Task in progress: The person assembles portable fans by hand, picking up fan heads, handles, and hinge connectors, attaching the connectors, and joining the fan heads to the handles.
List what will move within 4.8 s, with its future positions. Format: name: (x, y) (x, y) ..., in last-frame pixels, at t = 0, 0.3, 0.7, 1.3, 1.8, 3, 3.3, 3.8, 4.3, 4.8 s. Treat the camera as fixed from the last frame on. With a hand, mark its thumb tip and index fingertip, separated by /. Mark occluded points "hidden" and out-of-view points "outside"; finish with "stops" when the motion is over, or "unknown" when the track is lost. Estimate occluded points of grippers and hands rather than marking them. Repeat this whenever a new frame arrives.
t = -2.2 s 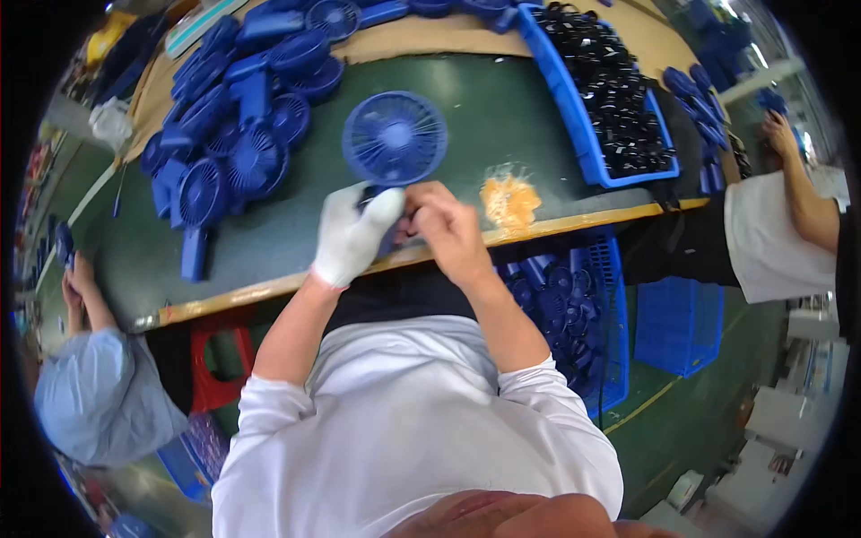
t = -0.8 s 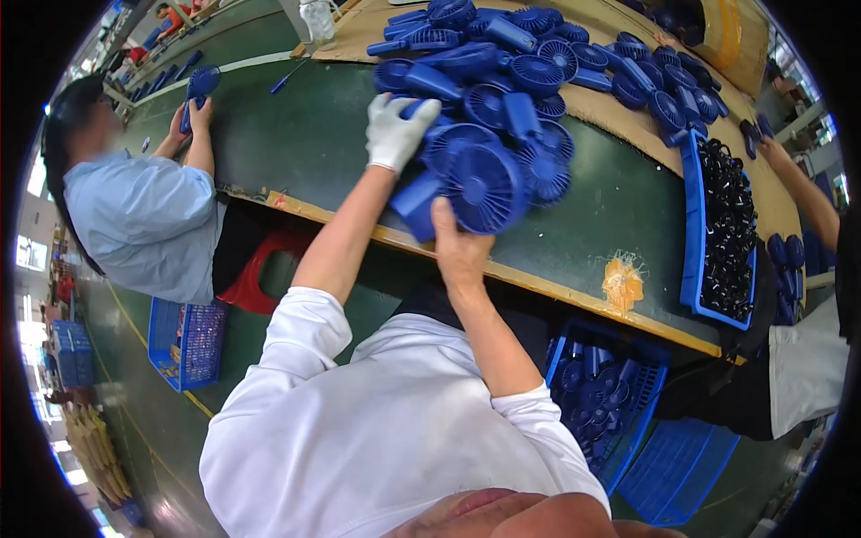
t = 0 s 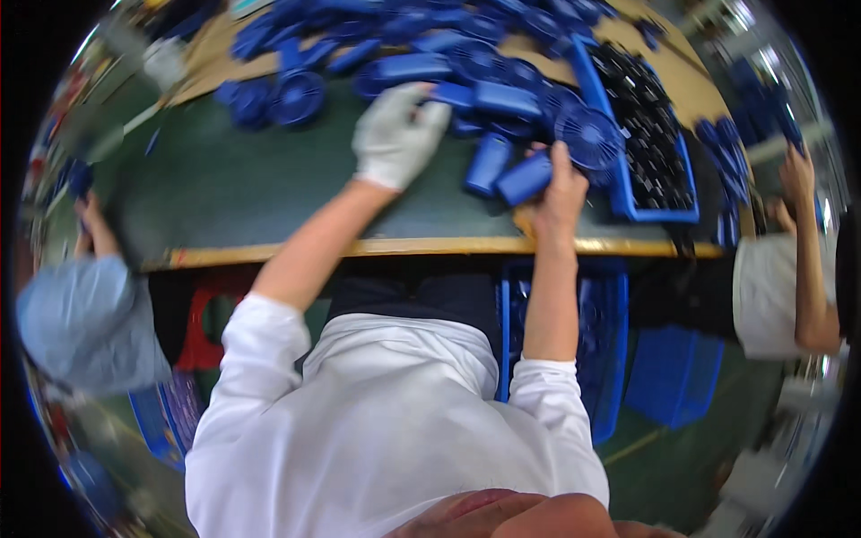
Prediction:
blue handheld fan: (568, 152) (574, 289) (570, 327) hidden hidden hidden hidden hidden hidden hidden
blue handheld fan: (246, 102) (246, 102) (245, 115) (288, 148) (344, 185) (328, 135) (404, 142) (443, 173) (355, 144) (355, 142)
left hand: (432, 103)/(422, 87) (226, 71)/(212, 71) (227, 102)/(232, 88) (290, 167)/(271, 144) (347, 200)/(332, 173) (290, 140)/(332, 144) (409, 174)/(429, 159) (467, 222)/(456, 218) (351, 162)/(374, 174) (334, 154)/(364, 168)
right hand: (557, 148)/(543, 148) (559, 284)/(552, 273) (578, 339)/(563, 333) (639, 166)/(644, 167) (637, 139)/(648, 140) (661, 122)/(653, 121) (657, 132)/(656, 144) (454, 214)/(460, 225) (534, 267)/(537, 271) (526, 321)/(554, 310)

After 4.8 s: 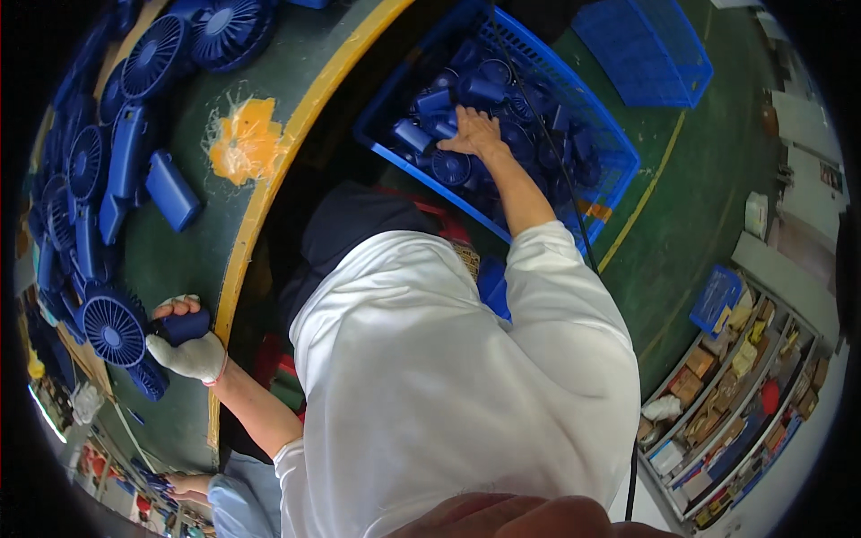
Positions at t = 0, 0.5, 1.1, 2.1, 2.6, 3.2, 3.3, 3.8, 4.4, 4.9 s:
blue handheld fan: (137, 327) (133, 326) (131, 329) (132, 326) (131, 325) (165, 281) (168, 279) (222, 271) (230, 258) (439, 145)
black hinge connector: hidden hidden hidden hidden hidden (175, 286) (179, 285) (200, 278) (233, 268) hidden
left hand: (146, 344)/(163, 309) (141, 341)/(161, 309) (137, 344)/(156, 312) (136, 341)/(155, 306) (135, 342)/(155, 305) (151, 321)/(186, 272) (155, 318)/(194, 271) (219, 295)/(247, 283) (266, 286)/(217, 277) (181, 372)/(162, 374)
right hand: (441, 147)/(458, 107) (499, 204)/(502, 179) (469, 186)/(471, 147) (458, 157)/(489, 143) (539, 212)/(568, 211) (280, 234)/(269, 228) (253, 238)/(244, 239) (226, 306)/(194, 256) (270, 262)/(186, 276) (417, 171)/(408, 161)

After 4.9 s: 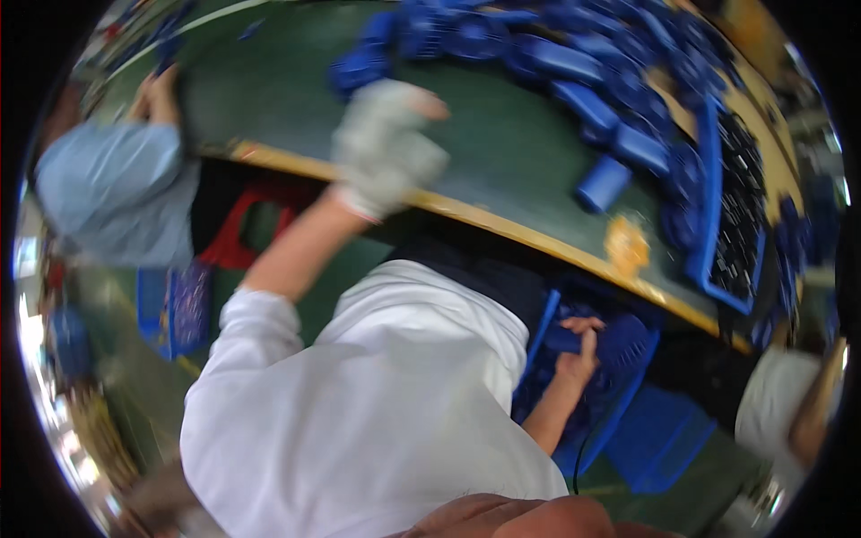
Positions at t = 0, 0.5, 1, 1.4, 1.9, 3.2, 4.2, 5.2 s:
blue handheld fan: (363, 65) (363, 65) (430, 98) (433, 89) (378, 53) (557, 164) (623, 223) (571, 381)
black hinge connector: hidden hidden hidden (726, 207) (633, 183) hidden (602, 231) hidden
left hand: (427, 139)/(426, 111) (342, 82)/(371, 48) (399, 119)/(400, 90) (406, 108)/(393, 84) (371, 79)/(385, 80) (523, 188)/(514, 191) (579, 207)/(596, 235) (640, 175)/(661, 142)
right hand: (585, 333)/(584, 323) (596, 316)/(598, 320) (713, 197)/(718, 189) (725, 206)/(731, 206) (624, 194)/(636, 191) (543, 199)/(516, 193) (625, 244)/(586, 202) (562, 368)/(553, 370)

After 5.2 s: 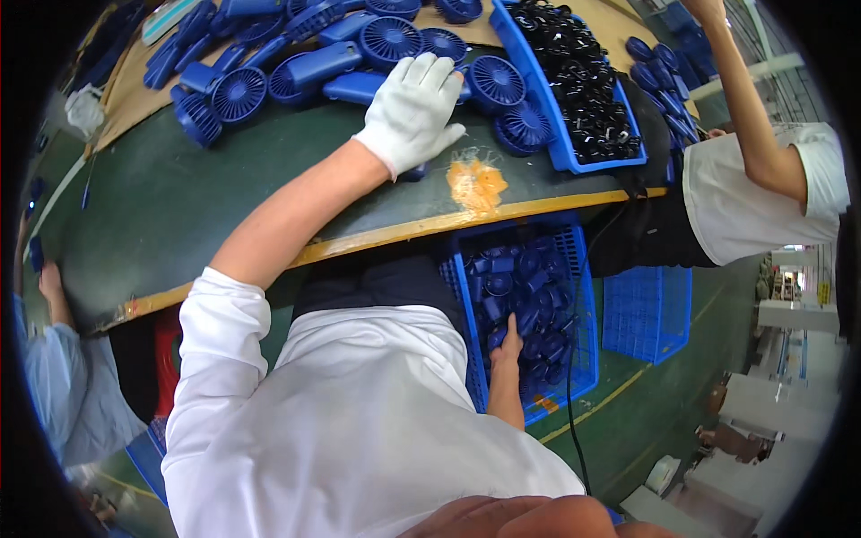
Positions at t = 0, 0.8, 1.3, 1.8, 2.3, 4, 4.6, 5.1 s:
blue handheld fan: (437, 83) (343, 170) (306, 190) (303, 196) (298, 203) (335, 206) (342, 207) (347, 204)
left hand: (454, 123)/(456, 82) (331, 191)/(325, 161) (301, 201)/(292, 177) (297, 201)/(289, 177) (293, 206)/(286, 178) (336, 222)/(308, 197) (329, 229)/(310, 199) (330, 228)/(312, 206)
right hand: (510, 315)/(505, 320) (652, 130)/(655, 139) (634, 113)/(646, 125) (636, 99)/(652, 110) (637, 99)/(651, 117) (619, 95)/(632, 103) (565, 69)/(574, 73) (573, 85)/(580, 84)

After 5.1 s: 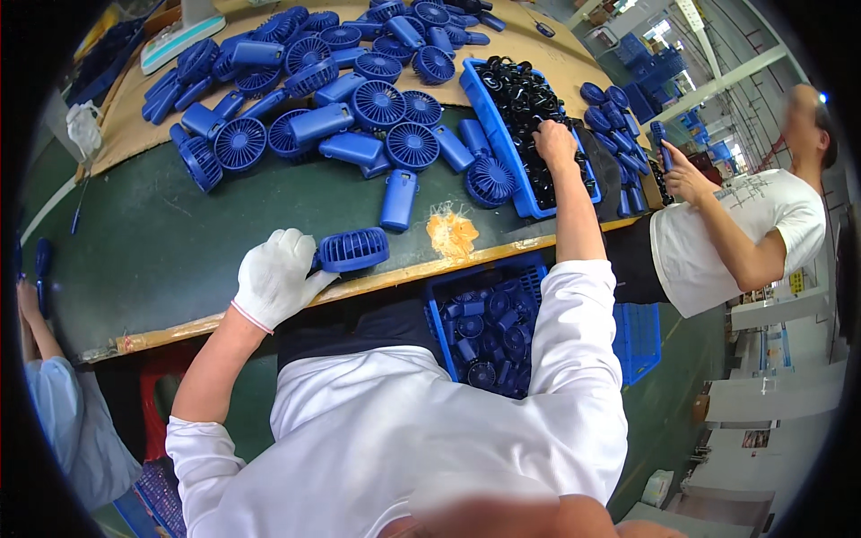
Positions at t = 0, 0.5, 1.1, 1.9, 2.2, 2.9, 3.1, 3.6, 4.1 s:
blue handheld fan: (339, 253) (310, 216) (323, 175) (364, 188) (419, 226) (489, 267) (517, 313) hidden hidden
blue handheld fan: (196, 157) (196, 157) (196, 157) (196, 157) (196, 157) (196, 157) (196, 157) (204, 188) (278, 240)
black hinge connector: hidden (556, 125) (445, 173) (350, 229) hidden hidden hidden hidden hidden
left hand: (324, 275)/(307, 253) (305, 242)/(288, 246) (346, 214)/(346, 206) (369, 228)/(357, 222) (378, 232)/(401, 264) (412, 280)/(396, 237) (232, 191)/(223, 170) (193, 205)/(194, 172) (267, 262)/(253, 233)
right hand: (535, 134)/(541, 132) (549, 130)/(558, 122) (459, 181)/(452, 171) (400, 206)/(358, 203) (393, 247)/(387, 215) (490, 292)/(463, 255) (496, 322)/(489, 304) (495, 316)/(496, 317) (523, 144)/(524, 138)

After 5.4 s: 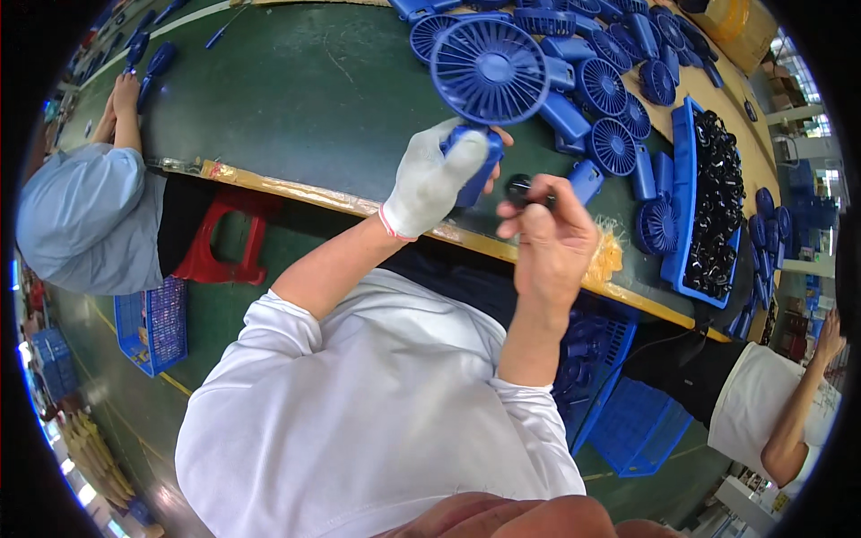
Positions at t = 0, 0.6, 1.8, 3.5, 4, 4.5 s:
blue handheld fan: (483, 98) (528, 158) (554, 351) hidden hidden hidden
blue handheld fan: (437, 35) (437, 35) (414, 31) (493, 138) (504, 159) (521, 178)
black hinge connector: (527, 192) (494, 189) hidden hidden hidden hidden
black hinge connector: hidden hidden hidden (508, 214) (474, 199) (494, 214)
left hand: (485, 142)/(497, 149) (516, 191)/(513, 190) (378, 16)/outside (482, 179)/(491, 172) (498, 221)/(481, 193) (509, 251)/(473, 199)
right hand: (527, 203)/(530, 183) (566, 200)/(515, 179) (538, 352)/(536, 359) (507, 239)/(524, 240) (517, 230)/(531, 235) (502, 222)/(505, 222)

